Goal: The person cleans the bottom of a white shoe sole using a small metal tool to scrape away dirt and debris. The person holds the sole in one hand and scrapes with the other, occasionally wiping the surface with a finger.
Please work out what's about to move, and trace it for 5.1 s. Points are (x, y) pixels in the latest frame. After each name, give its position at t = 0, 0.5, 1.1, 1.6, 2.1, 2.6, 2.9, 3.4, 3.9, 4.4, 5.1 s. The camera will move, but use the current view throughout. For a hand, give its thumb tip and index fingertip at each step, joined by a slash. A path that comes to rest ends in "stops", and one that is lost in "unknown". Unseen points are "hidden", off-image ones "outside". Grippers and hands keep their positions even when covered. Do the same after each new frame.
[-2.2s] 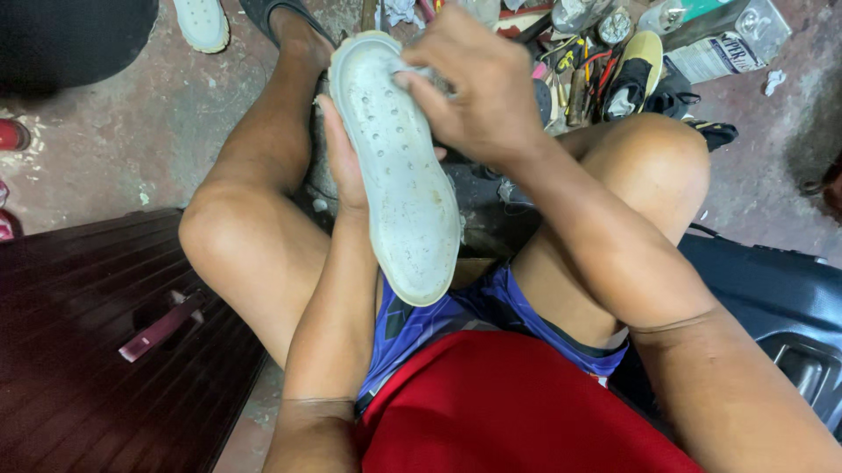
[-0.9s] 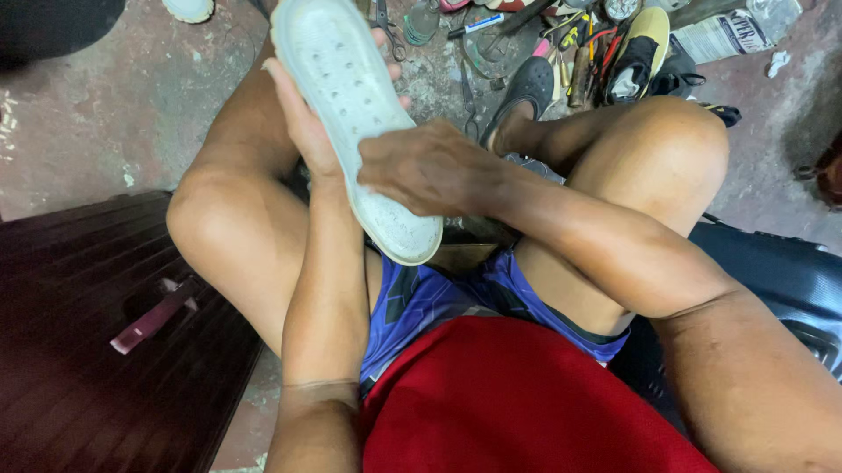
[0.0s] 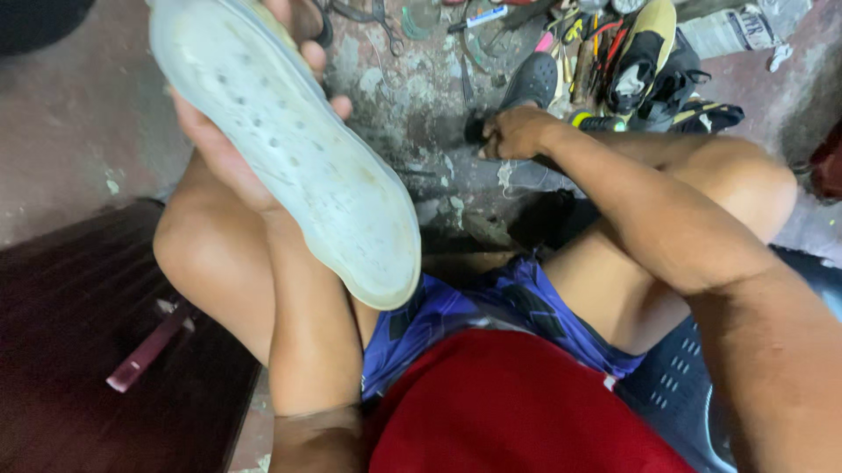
white shoe sole: (289, 151) (373, 129) (409, 115) (411, 113) (402, 123) (386, 89) (385, 84) (383, 86) (382, 85) (377, 84) (373, 75)
small metal scraping blade: (466, 79) (466, 79) hidden hidden (402, 103) (346, 60) (341, 54) (342, 47) (343, 53) (340, 64) (335, 58)
left hand: (174, 97)/(239, 19) (271, 40)/outside (324, 30)/outside (279, 45)/outside (271, 66)/outside (267, 63)/outside (265, 59)/outside (261, 59)/outside stops
right hand: (486, 160)/(487, 138) (475, 99)/(499, 79) (479, 95)/(499, 76) (473, 73)/(470, 79) (434, 128)/(422, 93) (394, 110)/(351, 42) (393, 117)/(350, 46) (389, 111)/(351, 39) (392, 108)/(355, 38) (390, 118)/(349, 41) (392, 118)/(351, 53)

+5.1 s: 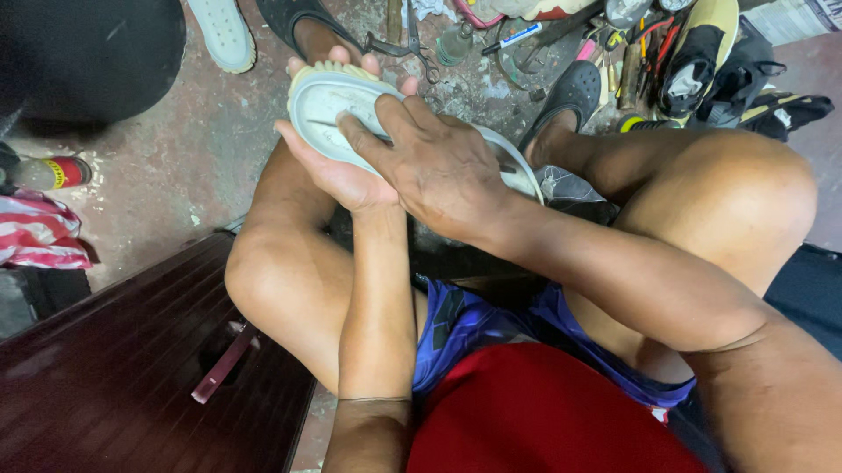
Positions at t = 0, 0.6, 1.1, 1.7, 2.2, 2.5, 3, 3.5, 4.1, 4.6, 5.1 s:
white shoe sole: (375, 129) (376, 132) (398, 136) (418, 131) (414, 127) (434, 121) (425, 122) (430, 120) (430, 128) (435, 127) (432, 164)
small metal scraping blade: (334, 125) (338, 135) (343, 130) (341, 144) (344, 153) (343, 114) (345, 128) (341, 141) (352, 149) (355, 134) hidden
left hand: (275, 129)/(299, 66) (273, 131)/(290, 64) (286, 128)/(295, 69) (259, 132)/(291, 88) (266, 125)/(297, 96) (280, 124)/(305, 94) (280, 124)/(300, 84) (278, 121)/(307, 93) (277, 120)/(307, 94) (281, 119)/(308, 94) (283, 115)/(320, 93)
right hand: (389, 169)/(344, 121) (390, 167)/(350, 124) (384, 178)/(347, 118) (394, 180)/(348, 133) (397, 182)/(352, 139) (398, 163)/(348, 110) (397, 168)/(348, 117) (405, 175)/(352, 129) (405, 178)/(358, 138) (404, 179)/(359, 130) (420, 129)/(447, 67)

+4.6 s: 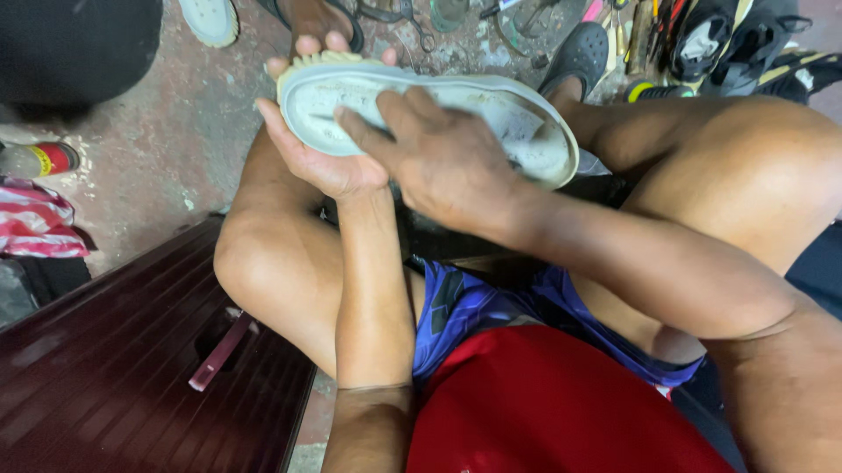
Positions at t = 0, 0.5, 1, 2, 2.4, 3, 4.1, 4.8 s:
white shoe sole: (424, 105) (420, 147) (428, 238) (397, 304) (396, 304) (387, 306) (386, 305) (392, 313)
small metal scraping blade: (334, 118) hidden hidden (343, 237) (342, 243) (335, 251) (343, 250) (335, 248)
left hand: (256, 106)/(282, 76) (255, 101)/(291, 76) (211, 197)/(207, 183) (282, 281)/(276, 285) (285, 287)/(273, 295) (294, 321)/(275, 318) (215, 346)/(238, 343) (208, 327)/(238, 274)
right hand: (391, 165)/(338, 114) (402, 111)/(427, 39) (384, 187)/(391, 168) (355, 282)/(358, 242) (355, 285)/(360, 244) (347, 290)/(350, 251) (349, 288)/(348, 259) (328, 241)/(338, 258)

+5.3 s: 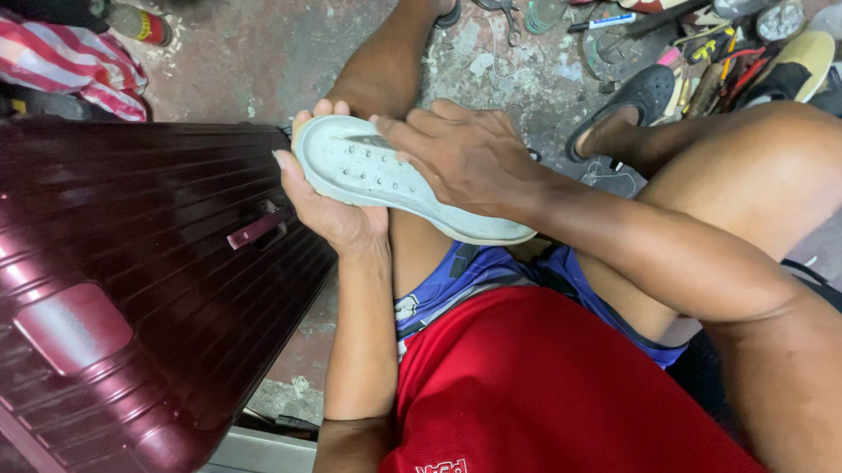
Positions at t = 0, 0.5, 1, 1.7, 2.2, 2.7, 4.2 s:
white shoe sole: (405, 181) (399, 177) (401, 167) (401, 163) (402, 159) (400, 154) (407, 167)
small metal scraping blade: (371, 141) (360, 128) (368, 130) (363, 123) (361, 125) (359, 127) (360, 135)
right hand: (408, 159)/(383, 126) (409, 166)/(370, 117) (412, 159)/(367, 120) (411, 168)/(367, 125) (415, 179)/(364, 143) (403, 158)/(359, 118) (415, 162)/(369, 130)

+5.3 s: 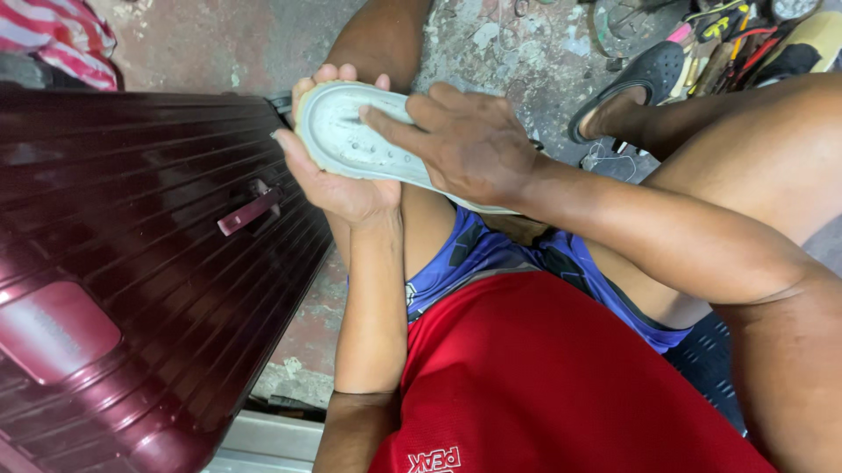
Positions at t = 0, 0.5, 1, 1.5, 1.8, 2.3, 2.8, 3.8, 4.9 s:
small metal scraping blade: (358, 120) hidden hidden hidden hidden (362, 111) (361, 99) (365, 164) (383, 105)
right hand: (424, 155)/(368, 111) (414, 157)/(372, 98) (426, 157)/(379, 107) (422, 145)/(379, 99) (411, 150)/(376, 101) (412, 146)/(366, 96) (404, 152)/(369, 102) (427, 181)/(360, 129) (435, 142)/(395, 97)

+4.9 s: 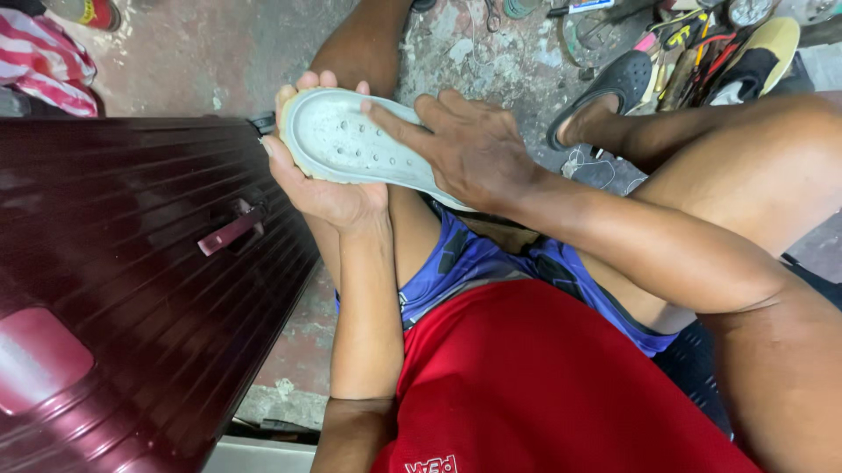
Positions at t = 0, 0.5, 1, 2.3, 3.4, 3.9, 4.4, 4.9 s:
white shoe sole: (397, 150) (390, 110) (450, 51) (469, 77) (472, 68) stops
small metal scraping blade: (360, 112) (398, 60) (436, 8) (439, 56) (439, 38) (436, 86) (431, 83) (425, 74)
left hand: (260, 141)/(290, 87) (261, 102)/(282, 40) (331, 23)/outside (353, 26)/outside (358, 25)/outside (355, 23)/outside stops
right hand: (415, 146)/(371, 104) (448, 115)/(398, 55) (476, 56)/(454, 10) (485, 89)/(452, 41) (483, 95)/(452, 48) (474, 108)/(441, 68) (480, 118)/(437, 74) (471, 112)/(434, 72)

